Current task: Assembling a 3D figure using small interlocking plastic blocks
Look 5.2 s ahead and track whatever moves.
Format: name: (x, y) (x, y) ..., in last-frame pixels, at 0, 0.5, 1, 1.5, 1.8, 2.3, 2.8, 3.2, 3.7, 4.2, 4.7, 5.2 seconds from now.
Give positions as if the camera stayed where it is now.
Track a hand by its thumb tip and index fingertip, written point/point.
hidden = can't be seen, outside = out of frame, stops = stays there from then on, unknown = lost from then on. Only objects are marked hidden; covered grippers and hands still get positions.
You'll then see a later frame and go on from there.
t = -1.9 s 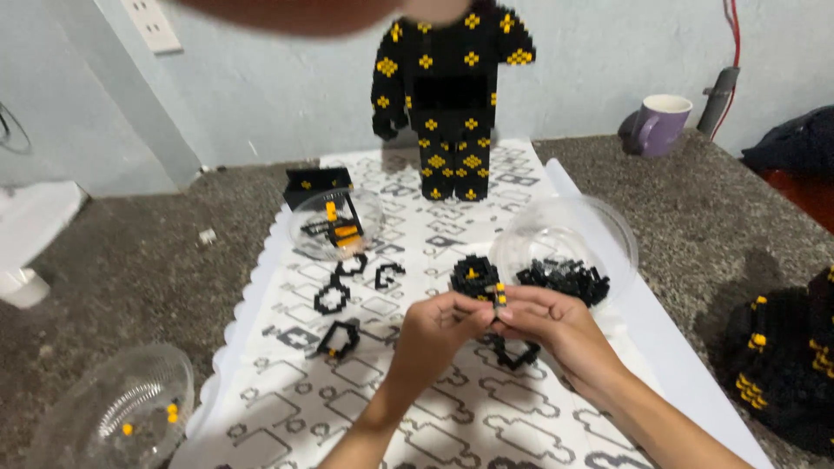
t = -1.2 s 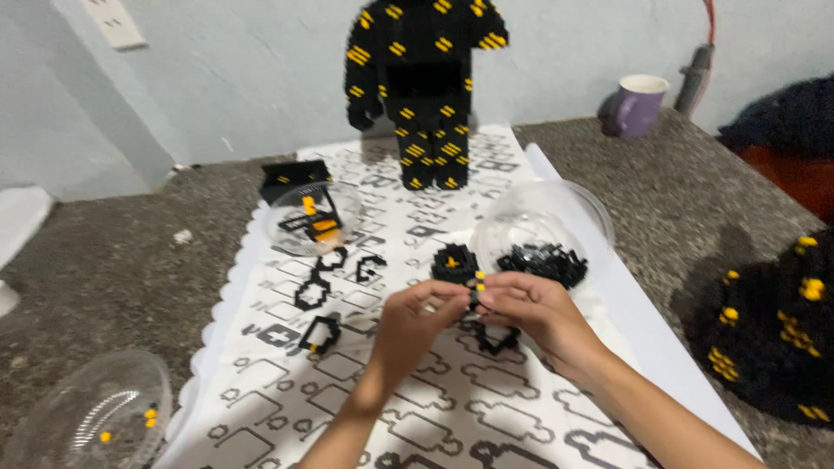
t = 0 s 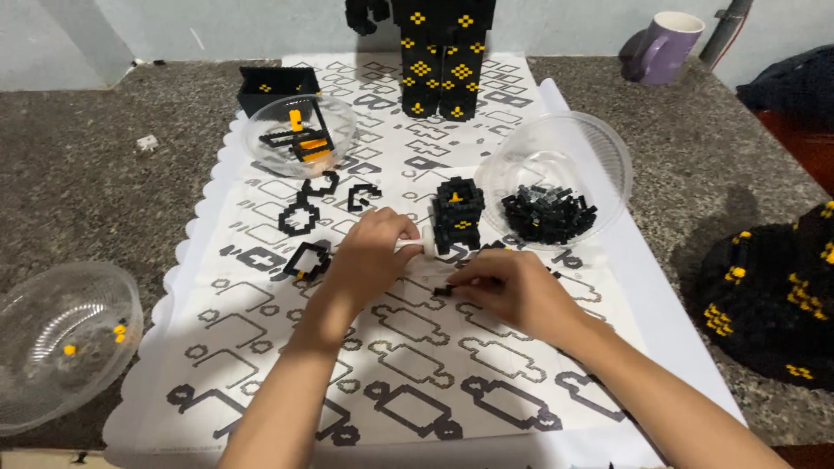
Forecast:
small white plastic hammer: (422, 242) (426, 237) (442, 273) (446, 279) (453, 281) (441, 283) (451, 281) (445, 282) (449, 281) (452, 281) (453, 281) (445, 281)
left hand: (419, 251)/(412, 240) (423, 239)/(417, 240) (442, 269)/(429, 282) (444, 284)/(435, 283) (448, 286)/(442, 290) (434, 287)/(438, 280) (443, 286)/(446, 280) (442, 294)/(440, 280) (444, 288)/(447, 276) (445, 284)/(442, 281) stops
right hand: (456, 292)/(447, 282) (459, 297)/(453, 289) (461, 297)/(455, 286) (464, 293)/(456, 289) (468, 296)/(458, 296) (465, 293)/(454, 290) (466, 294)/(457, 294) (454, 295)/(447, 289) (463, 293)/(449, 278) stops

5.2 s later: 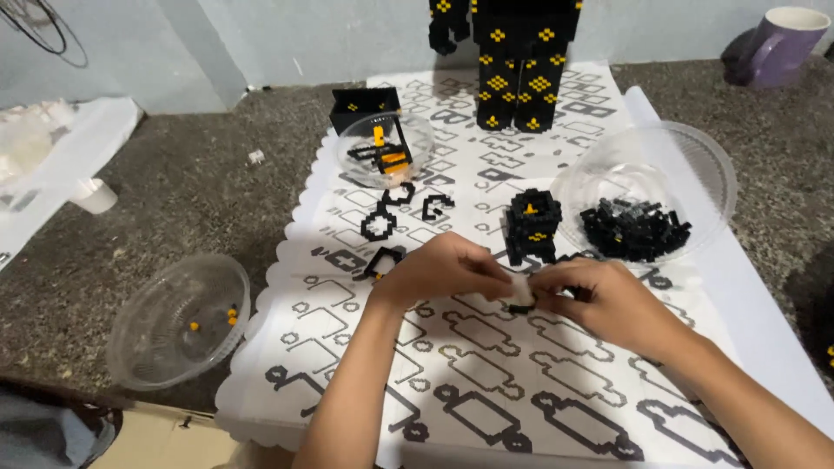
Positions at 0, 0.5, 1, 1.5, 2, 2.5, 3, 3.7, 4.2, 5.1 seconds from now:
small black and yellow block assembly: (520, 307) (520, 307) (520, 306) (519, 351) (511, 350) (518, 331) (531, 275) (527, 263) (538, 260) (551, 242)
small white plastic hammer: (519, 290) (521, 299) (525, 285) (514, 259) (508, 258) (507, 282) (506, 288) (502, 289) hidden hidden
left hand: (517, 296)/(512, 288) (515, 306)/(509, 298) (520, 285)/(514, 285) (514, 264)/(506, 265) (508, 265)/(498, 262) (504, 284)/(506, 274) (529, 272)/(533, 264) (523, 256)/(530, 244) (541, 253)/(543, 232) (556, 275)/(546, 258)
right hand: (537, 306)/(526, 294) (535, 311)/(521, 297) (540, 307)/(528, 293) (534, 313)/(524, 302) (513, 360)/(501, 340) (527, 352)/(507, 312) (559, 295)/(559, 232) (549, 280)/(531, 252) (551, 283)/(544, 249) (559, 261)/(556, 235)

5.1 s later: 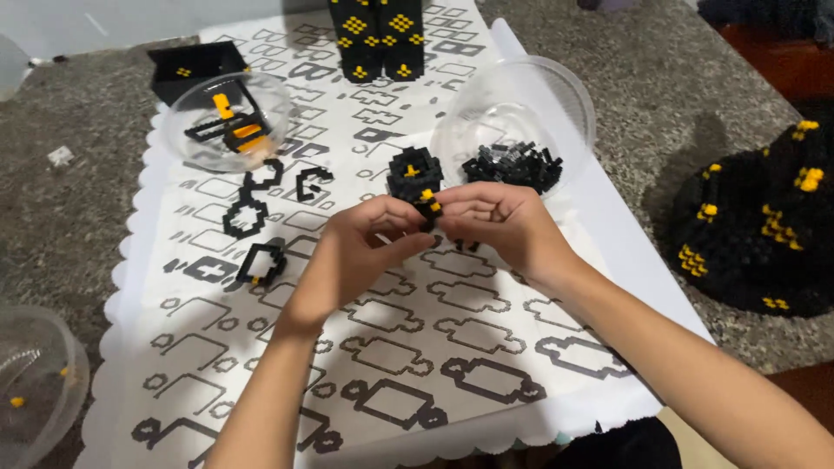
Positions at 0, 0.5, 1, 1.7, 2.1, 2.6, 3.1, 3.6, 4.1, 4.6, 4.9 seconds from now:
left hand: (439, 245)/(427, 227) (430, 235)/(421, 225) (404, 228)/(401, 214) (409, 226)/(401, 214) (417, 237)/(410, 227) (407, 229)/(403, 218) (421, 238)/(418, 222) (422, 236)/(419, 229) (425, 234)/(421, 223) (422, 229)/(422, 226) (417, 231)/(417, 226)
right hand: (443, 225)/(436, 197) (441, 231)/(433, 194) (460, 212)/(443, 202) (447, 227)/(428, 219) (438, 226)/(419, 218) (438, 219)/(435, 182) (439, 222)/(436, 195) (443, 218)/(441, 195) (454, 204)/(445, 185) (521, 164)/(511, 140) (533, 162)/(513, 138)

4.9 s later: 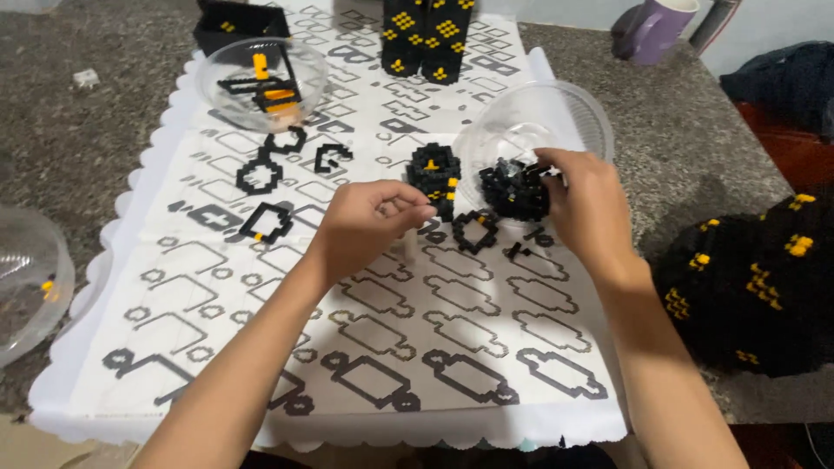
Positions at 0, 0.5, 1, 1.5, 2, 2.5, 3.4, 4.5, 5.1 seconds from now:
small black and yellow block assembly: (448, 197) (455, 208) (464, 219) (463, 218) (452, 185) (459, 191) (464, 191) stops
left hand: (432, 219)/(432, 215) (433, 227)/(438, 225) (446, 227)/(444, 219) (438, 232)/(441, 224) (433, 211)/(436, 207) (446, 218)/(435, 206) (433, 215)/(432, 195) (422, 205)/(425, 194) (423, 203)/(427, 192)
right hand: (550, 181)/(536, 155) (531, 182)/(521, 153) (517, 175)/(497, 158) (523, 172)/(526, 141) (459, 220)/(458, 176) (460, 202)/(456, 196) (464, 197)/(454, 200) (466, 200)/(460, 190) (467, 203)/(461, 192)

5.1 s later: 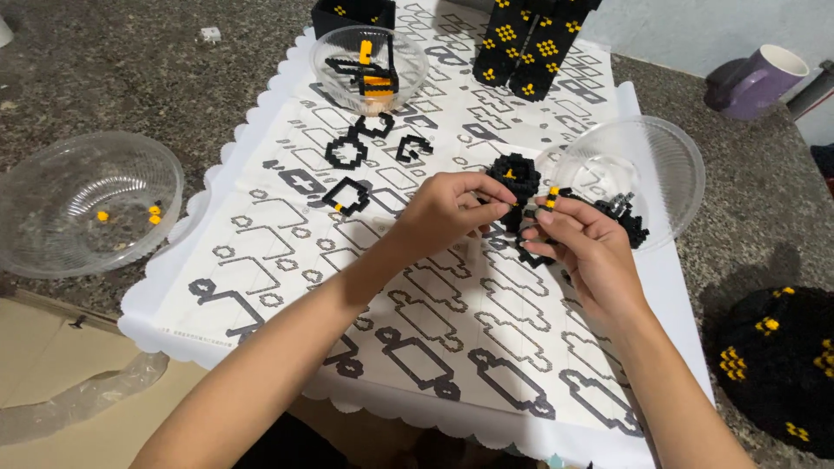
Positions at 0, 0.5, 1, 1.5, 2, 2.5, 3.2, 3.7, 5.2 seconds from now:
small black and yellow block assembly: (547, 203) (548, 206) (546, 206) (546, 203) (548, 203) (546, 204) (541, 216) (537, 219) (504, 264)
small white plastic hammer: (472, 248) (476, 252) (478, 254) (477, 250) (478, 251) (476, 257) (495, 249) (509, 244) (520, 238)
left hand: (503, 210)/(508, 201) (510, 219)/(515, 207) (517, 226)/(521, 211) (518, 226)/(521, 212) (520, 223)/(524, 210) (507, 221)/(513, 207) (513, 236)/(523, 219) (504, 234)/(513, 224) (517, 245)/(531, 239)
right hand: (544, 218)/(537, 207) (546, 215)/(538, 208) (543, 215)/(536, 209) (551, 212)/(536, 209) (560, 210)/(539, 205) (558, 211)/(541, 204) (524, 230)/(525, 203) (525, 236)/(536, 197) (520, 271)/(515, 242)

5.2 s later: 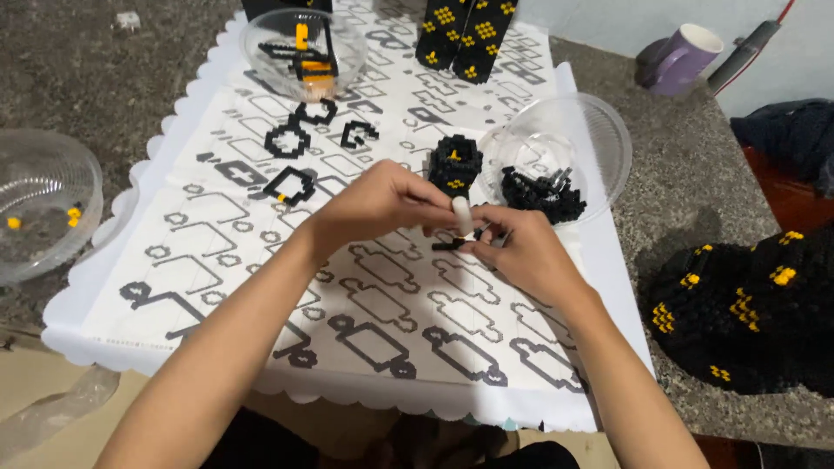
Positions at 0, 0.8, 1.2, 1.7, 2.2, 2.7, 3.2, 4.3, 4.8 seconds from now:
small white plastic hammer: (461, 216) (454, 226) (462, 209) (459, 214) (446, 234) (444, 234) (440, 221) hidden hidden
left hand: (458, 223)/(471, 216) (445, 230)/(457, 222) (458, 213)/(462, 206) (459, 223)/(462, 213) (446, 250)/(454, 237) (441, 243)/(449, 233) (444, 232)/(450, 222) (444, 242)/(451, 231) (444, 244)/(440, 237)
right hand: (466, 249)/(460, 222) (467, 250)/(456, 221) (467, 246)/(455, 211) (465, 248)/(457, 213) (469, 249)/(458, 214) (468, 250)/(457, 216) (466, 251)/(455, 216) (554, 189)/(557, 167) (545, 258)/(540, 246)

